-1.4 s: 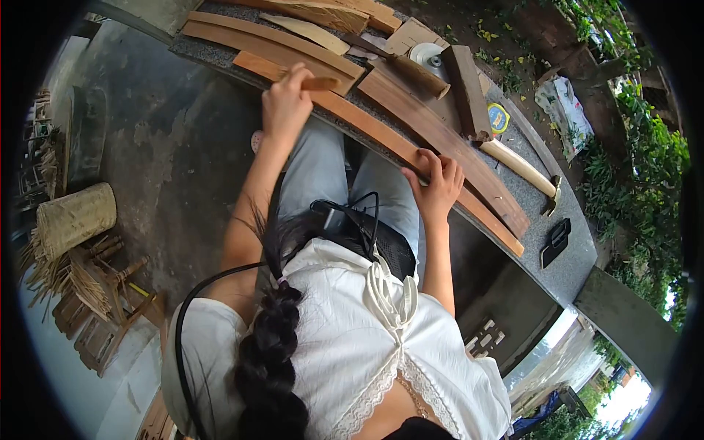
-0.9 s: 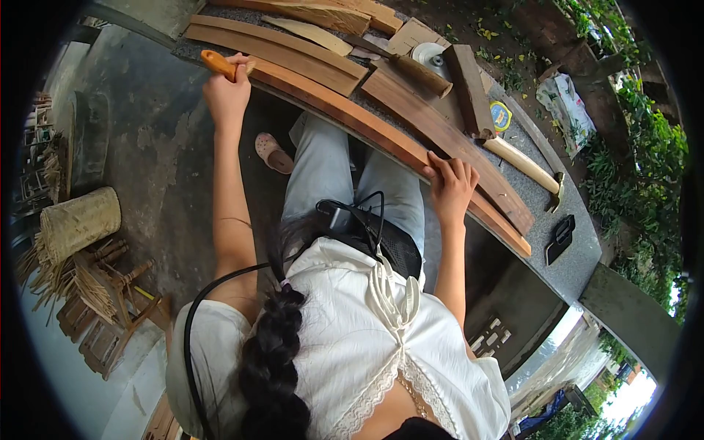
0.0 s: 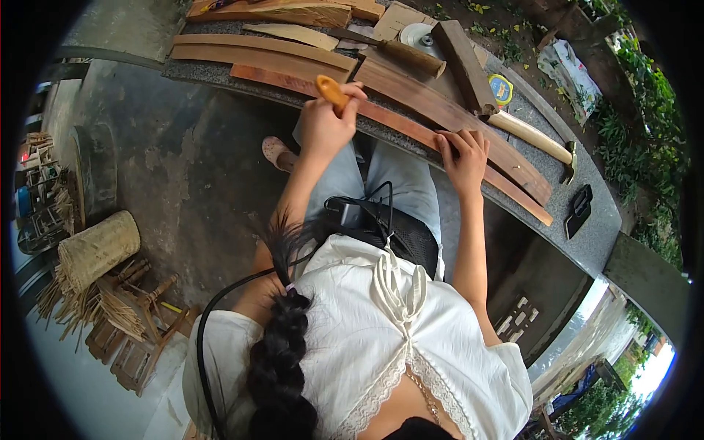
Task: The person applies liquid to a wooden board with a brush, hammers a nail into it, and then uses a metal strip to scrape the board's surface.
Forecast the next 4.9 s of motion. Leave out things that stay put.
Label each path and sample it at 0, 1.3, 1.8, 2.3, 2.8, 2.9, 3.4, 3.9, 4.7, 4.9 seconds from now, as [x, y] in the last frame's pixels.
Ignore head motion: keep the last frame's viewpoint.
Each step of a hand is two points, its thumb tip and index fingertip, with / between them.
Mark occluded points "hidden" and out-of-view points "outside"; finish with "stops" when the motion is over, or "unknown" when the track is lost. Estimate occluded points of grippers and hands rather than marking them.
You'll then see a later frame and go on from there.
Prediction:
orange-handled paintbrush: [339, 97] [516, 221] [534, 233] [554, 247] [549, 244] [530, 225] [507, 211] [509, 206] [547, 234] [510, 210]
left hand: [351, 98]/[354, 94] [425, 147]/[438, 129] [426, 143]/[439, 130] [423, 147]/[436, 135] [423, 147]/[435, 135] unknown
right hand: [439, 137]/[442, 134] [522, 214]/[520, 214] [543, 228]/[538, 226] [565, 249]/[558, 244] [558, 241]/[551, 240] [542, 225]/[535, 225] [524, 213]/[519, 214] [523, 208]/[519, 211] [554, 229]/[547, 231] [523, 209]/[518, 214]

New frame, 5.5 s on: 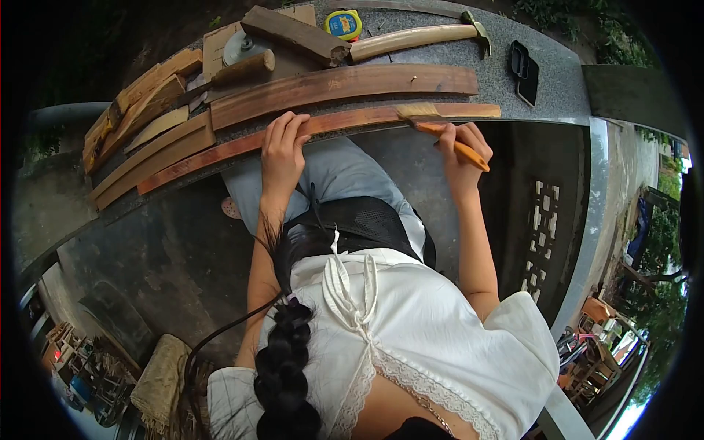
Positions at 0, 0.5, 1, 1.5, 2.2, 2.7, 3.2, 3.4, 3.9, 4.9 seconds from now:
orange-handled paintbrush: [442, 133] [476, 129] [508, 72] [501, 64] [493, 67] stops
wooden-handled claw hammer: [420, 36] [420, 36] [420, 36] [441, 32] [510, 93] [473, 127] [461, 130] [462, 132] [450, 132] [457, 128]
left hand: [305, 136]/[305, 117] [304, 136]/[304, 116] [379, 71]/[392, 62] [419, 45]/[413, 27] [475, 131]/[466, 101] [401, 92]/[397, 67] stops
right hand: [452, 123]/[451, 133] [483, 125]/[477, 133] [508, 80]/[514, 73] [493, 86]/[497, 76] [528, 96]/[501, 68] [471, 105]/[458, 116] [451, 114]/[447, 126] [449, 116]/[449, 128] [450, 118]/[447, 128] [445, 126]/[440, 131]

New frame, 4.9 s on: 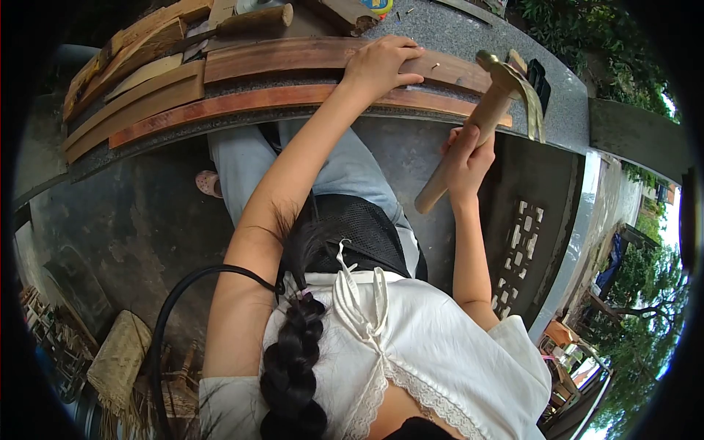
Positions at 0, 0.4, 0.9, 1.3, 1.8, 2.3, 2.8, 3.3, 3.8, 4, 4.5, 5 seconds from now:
wooden-handled claw hammer: [479, 126] [483, 125] [487, 129] [465, 130] [469, 126] [519, 126] [511, 122] [487, 123] [501, 120] [487, 124] [477, 124] [468, 125]
left hand: [421, 77]/[422, 51] [421, 78]/[422, 51] [421, 75]/[421, 48] [420, 76]/[421, 49] [420, 75]/[421, 48] [419, 74]/[426, 55] [417, 71]/[433, 63] stops
right hand: [468, 121]/[458, 126] [487, 105]/[476, 120] [490, 107]/[482, 128] [468, 114]/[461, 131] [468, 116]/[452, 130] [525, 106]/[504, 119] [511, 95]/[496, 117] [483, 96]/[476, 123] [490, 92]/[484, 124] [478, 93]/[477, 126] [479, 91]/[475, 124] [469, 103]/[463, 129]

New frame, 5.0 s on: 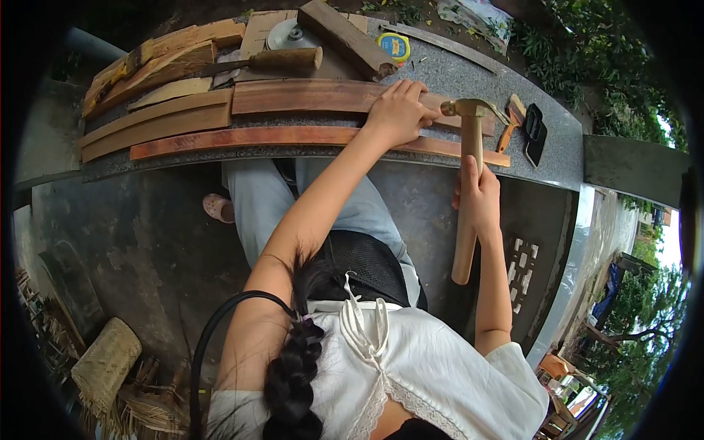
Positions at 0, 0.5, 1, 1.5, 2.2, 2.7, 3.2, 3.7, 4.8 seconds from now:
wooden-handled claw hammer: [471, 174] [478, 168] [471, 174] [464, 178] [479, 169] [494, 165] [515, 169] [541, 155] [533, 149]
left hand: [427, 121]/[441, 114] [426, 120]/[440, 114] [426, 122]/[438, 116] [428, 121]/[440, 114] [429, 121]/[427, 98] [429, 119]/[426, 95] [429, 120]/[426, 94] stops
right hand: [473, 154]/[465, 176] [479, 148]/[472, 172] [478, 152]/[470, 177] [469, 164]/[459, 180] [481, 147]/[473, 173] [490, 144]/[485, 172] [513, 145]/[503, 172] [533, 129]/[523, 159] [531, 134]/[509, 150]

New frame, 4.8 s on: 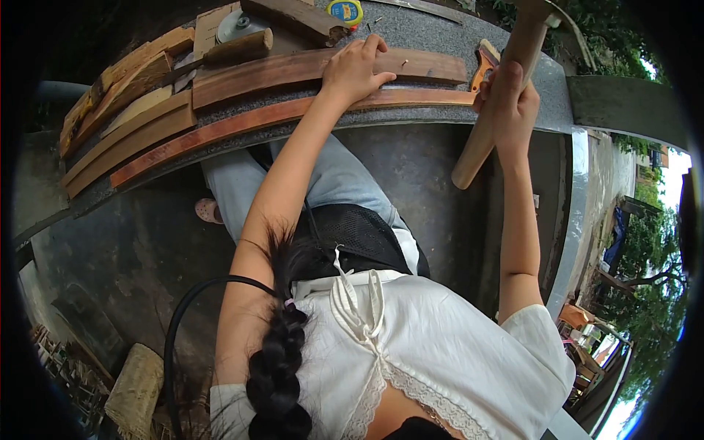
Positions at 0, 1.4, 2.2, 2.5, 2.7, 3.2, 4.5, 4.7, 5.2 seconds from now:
wooden-handled claw hammer: [506, 82] [522, 84] [479, 90] [487, 66] [492, 89] [473, 99] [521, 77] [453, 110] [460, 114]
left hand: [394, 76]/[382, 48] [392, 74]/[377, 44] [393, 73]/[376, 43] [394, 74]/[375, 43] [393, 75]/[375, 45] [393, 75]/[374, 45] [393, 71]/[372, 41] stops
right hand: [499, 66]/[481, 88] [513, 68]/[497, 93] [456, 67]/[474, 101] [469, 49]/[473, 83] [471, 65]/[482, 98] [457, 76]/[465, 108] [517, 60]/[494, 81] [443, 84]/[447, 117] [450, 89]/[452, 118]

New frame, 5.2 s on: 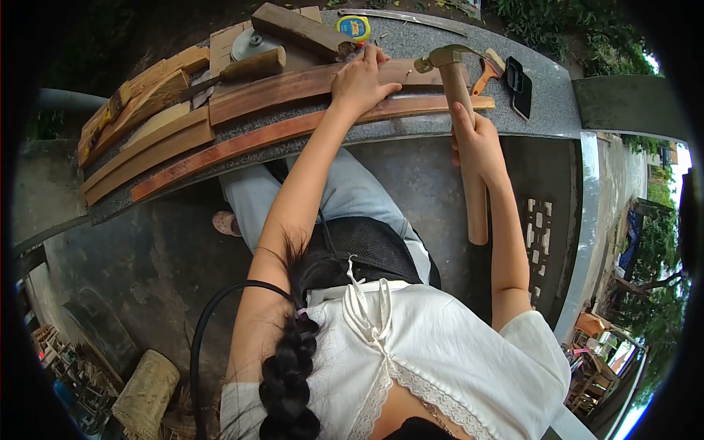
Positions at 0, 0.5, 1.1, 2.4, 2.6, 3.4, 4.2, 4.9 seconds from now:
wooden-handled claw hammer: [465, 126] [445, 128] [454, 112] [443, 116] [461, 112] [442, 114] [451, 120] [158, 147]
left hand: [399, 86]/[376, 59] [398, 86]/[376, 58] [398, 88]/[375, 60] [397, 82]/[373, 52] [390, 86]/[375, 48] [388, 75]/[375, 50] [392, 83]/[380, 51] [263, 229]/[265, 225]
right hand: [454, 102]/[458, 131] [439, 107]/[440, 123] [439, 99]/[442, 119] [431, 119]/[450, 119] [441, 119]/[458, 118] [430, 121]/[447, 116] [440, 127]/[461, 129] [158, 164]/[179, 144]

